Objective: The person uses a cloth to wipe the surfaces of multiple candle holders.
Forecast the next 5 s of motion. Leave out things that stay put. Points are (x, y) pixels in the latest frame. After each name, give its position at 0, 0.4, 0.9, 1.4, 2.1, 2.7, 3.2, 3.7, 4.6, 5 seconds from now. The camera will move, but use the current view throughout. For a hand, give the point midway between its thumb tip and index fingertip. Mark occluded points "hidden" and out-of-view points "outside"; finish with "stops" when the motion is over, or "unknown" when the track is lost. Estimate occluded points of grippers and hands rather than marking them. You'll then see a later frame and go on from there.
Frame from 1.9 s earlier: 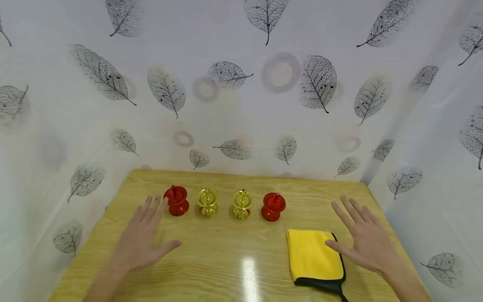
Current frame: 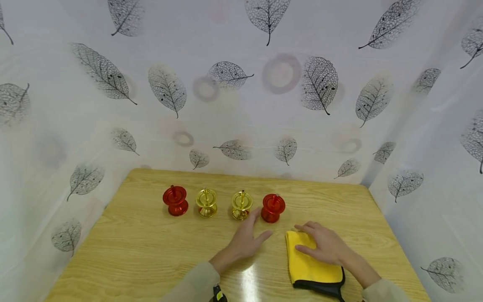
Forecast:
red candle holder: (272, 207) (272, 207) (274, 207) (276, 207) (279, 216) (278, 215) (275, 214) (276, 214) (269, 214) (266, 216)
yellow cloth with black trim: (314, 261) (314, 261) (318, 264) (323, 266) (325, 249) (326, 247) (324, 242) (323, 224) (303, 219) (296, 226)
left hand: (266, 218) (269, 211) (272, 206) (277, 205) (283, 212) (278, 208) (277, 210) (281, 212) (277, 215) (272, 220)
right hand: (295, 237) (294, 238) (301, 242) (313, 243) (324, 230) (326, 228) (326, 225) (325, 209) (300, 204) (287, 211)

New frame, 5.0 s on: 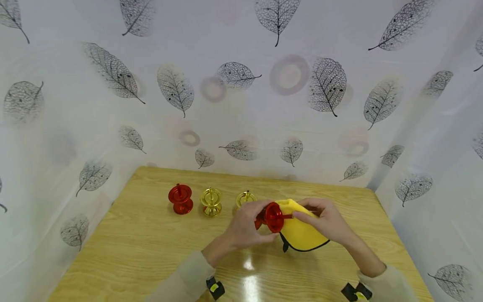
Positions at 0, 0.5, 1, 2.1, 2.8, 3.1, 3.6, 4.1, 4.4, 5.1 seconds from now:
yellow cloth with black trim: (302, 227) (300, 229) (288, 218) (289, 224) (287, 218) (302, 239) (303, 235) (294, 225) (289, 218) (292, 237)
right hand: (293, 213) (284, 219) (280, 224) (279, 220) (277, 226) (281, 226) (298, 220) (295, 221) (287, 226) (278, 227)

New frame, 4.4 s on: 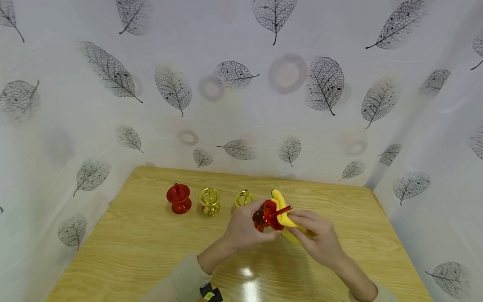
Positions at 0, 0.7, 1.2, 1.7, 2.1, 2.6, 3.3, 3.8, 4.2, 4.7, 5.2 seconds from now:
yellow cloth with black trim: (288, 217) (290, 236) (288, 224) (292, 244) (291, 245) (294, 243) (291, 245) (291, 247) (287, 255) (288, 242) (284, 224)
right hand: (286, 225) (276, 226) (284, 224) (274, 224) (281, 223) (291, 221) (287, 223) (285, 226) (277, 222) (274, 225) (283, 229)

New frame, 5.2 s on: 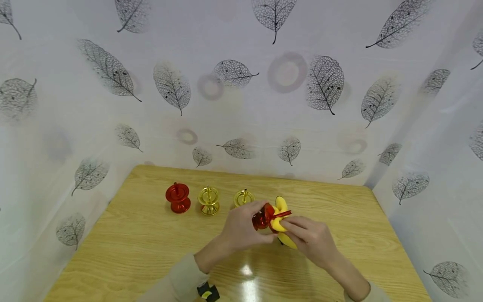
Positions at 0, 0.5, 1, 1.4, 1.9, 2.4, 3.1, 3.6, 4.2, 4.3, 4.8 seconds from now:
yellow cloth with black trim: (284, 224) (281, 220) (286, 241) (289, 232) (290, 233) (288, 243) (291, 236) (291, 234) (291, 238) (291, 240) (288, 242)
left hand: (275, 222) (275, 226) (274, 221) (276, 224) (275, 214) (276, 211) (272, 208) stops
right hand: (282, 228) (283, 229) (278, 231) (286, 226) (292, 222) (287, 223) (289, 219) (288, 217) (289, 219) (288, 220) (287, 223)

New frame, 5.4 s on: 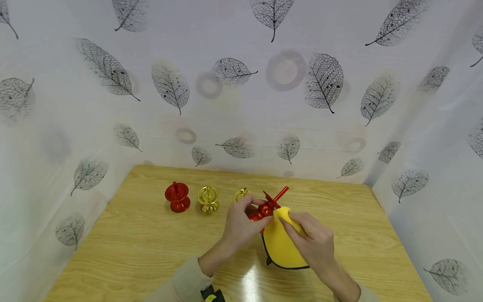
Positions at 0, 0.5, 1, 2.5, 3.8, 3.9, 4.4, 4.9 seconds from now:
red candle holder: (266, 209) (265, 209) (266, 214) (272, 232) (271, 232) (272, 234) (269, 230) (262, 223)
yellow cloth with black trim: (286, 241) (288, 238) (298, 243) (293, 225) (285, 222) (295, 233) (282, 219) (294, 214)
left hand: (268, 213) (268, 212) (269, 217) (272, 236) (273, 237) (273, 238) (272, 235) (270, 228)
right hand: (285, 220) (291, 220) (306, 223) (285, 227) (280, 239) (281, 235) (280, 241) (280, 247)

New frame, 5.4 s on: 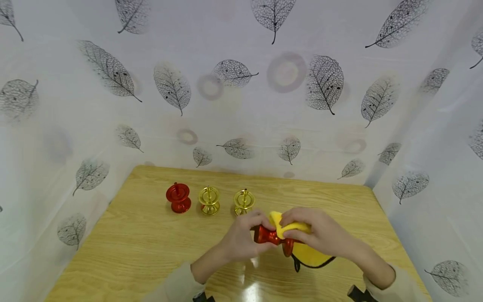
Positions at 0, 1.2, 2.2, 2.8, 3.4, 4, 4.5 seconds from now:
red candle holder: (274, 238) (273, 237) (279, 236) (274, 218) (274, 219) (269, 207) (272, 207)
yellow cloth with black trim: (305, 241) (300, 238) (301, 250) (292, 243) (294, 243) (295, 239) (294, 226)
left hand: (275, 241) (274, 241) (275, 240) (272, 221) (274, 221) (271, 210) (273, 209)
right hand: (282, 235) (281, 234) (292, 216) (293, 209) (293, 206) (302, 206) (311, 202)

